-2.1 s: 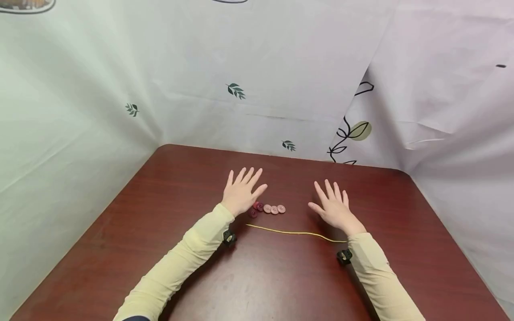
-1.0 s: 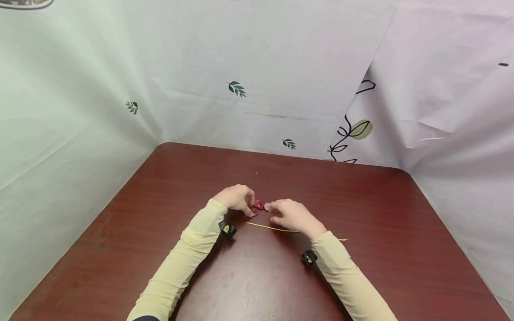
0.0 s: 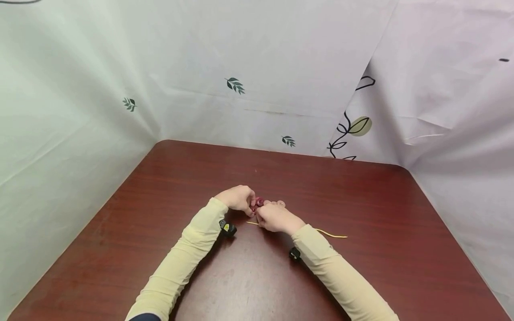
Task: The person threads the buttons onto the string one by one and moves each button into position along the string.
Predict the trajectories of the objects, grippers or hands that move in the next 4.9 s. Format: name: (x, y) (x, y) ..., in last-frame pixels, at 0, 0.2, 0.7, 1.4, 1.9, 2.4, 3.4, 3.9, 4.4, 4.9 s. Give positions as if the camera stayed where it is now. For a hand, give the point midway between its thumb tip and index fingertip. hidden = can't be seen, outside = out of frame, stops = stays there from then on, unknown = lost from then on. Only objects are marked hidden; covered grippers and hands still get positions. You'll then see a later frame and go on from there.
yellow string: (324, 233) (325, 232) (290, 233) (294, 221) (294, 218) (292, 216) (295, 216) (296, 216) (293, 217) (292, 218)
dark red button: (253, 209) (254, 209) (256, 206) (261, 197) (266, 195) (269, 193) (269, 189) stops
left hand: (248, 214) (247, 214) (250, 209) (258, 199) (264, 198) (266, 197) (267, 192) stops
right hand: (259, 225) (260, 226) (268, 223) (268, 203) (268, 194) (273, 191) (279, 189) (280, 188) (277, 193) (276, 194)

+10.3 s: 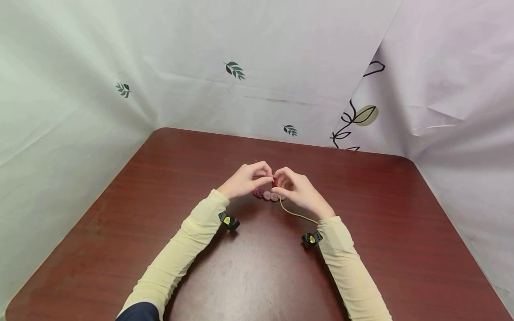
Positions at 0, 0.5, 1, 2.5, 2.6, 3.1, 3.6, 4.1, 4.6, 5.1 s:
yellow string: (288, 211) (290, 210) (290, 209) (294, 209) (294, 209) (294, 205) (283, 192) stops
dark red button: (275, 182) (275, 183) (276, 184) (279, 193) (280, 193) (283, 193) (287, 194) (290, 194) (294, 195) (299, 195)
left hand: (268, 180) (267, 178) (265, 177) (261, 177) (260, 177) (256, 177) (253, 180) (248, 182) (246, 183) (241, 181)
right hand: (270, 186) (271, 187) (272, 188) (276, 197) (276, 196) (280, 197) (283, 199) (287, 200) (290, 200) (295, 200)

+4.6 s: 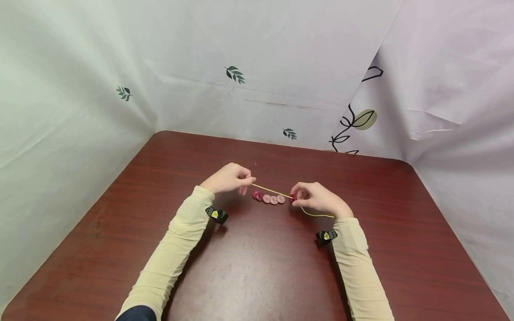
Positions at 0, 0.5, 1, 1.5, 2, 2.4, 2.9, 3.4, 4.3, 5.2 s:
yellow string: (286, 195) (286, 195) (285, 193) (286, 193) (284, 194) (284, 194) (283, 194) (284, 195) (279, 201) (282, 208)
dark red button: (294, 198) (298, 198) (301, 199) (305, 200) (308, 201) (310, 202) (312, 204) (315, 205) (307, 209) (307, 210)
left hand: (245, 186) (241, 184) (237, 180) (235, 180) (233, 179) (232, 179) (232, 179) (231, 181) (232, 183) (250, 185)
right hand: (290, 203) (295, 203) (298, 203) (301, 204) (304, 205) (307, 206) (310, 208) (313, 209) (314, 206) (298, 192)

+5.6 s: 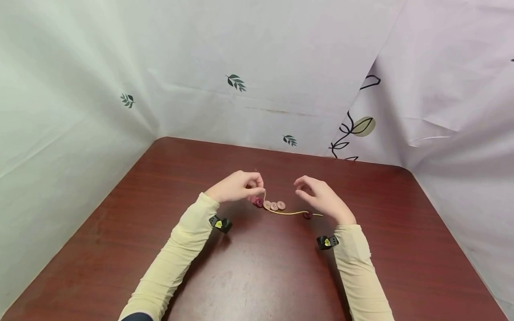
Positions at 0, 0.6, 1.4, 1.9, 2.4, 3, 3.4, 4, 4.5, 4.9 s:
left hand: (258, 193) (265, 193) (267, 194) (264, 195) (255, 197) (253, 202) (254, 204) (250, 209) (246, 205) (247, 202)
right hand: (293, 191) (271, 190) (267, 196) (270, 197) (271, 197) (271, 200) (271, 203) (271, 204) stops

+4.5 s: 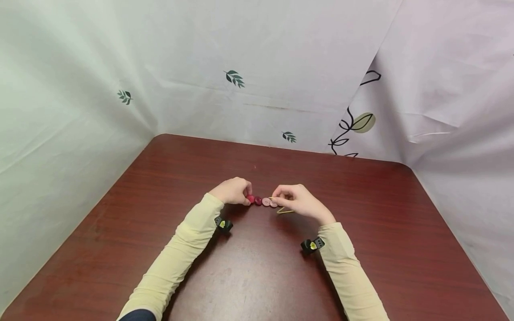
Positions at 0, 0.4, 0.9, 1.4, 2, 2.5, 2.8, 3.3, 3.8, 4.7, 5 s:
bright red button: (251, 198) (251, 195) (257, 194) (264, 196) (265, 196) (266, 195) stops
left hand: (245, 202) (246, 199) (252, 197) (261, 201) (262, 198) stops

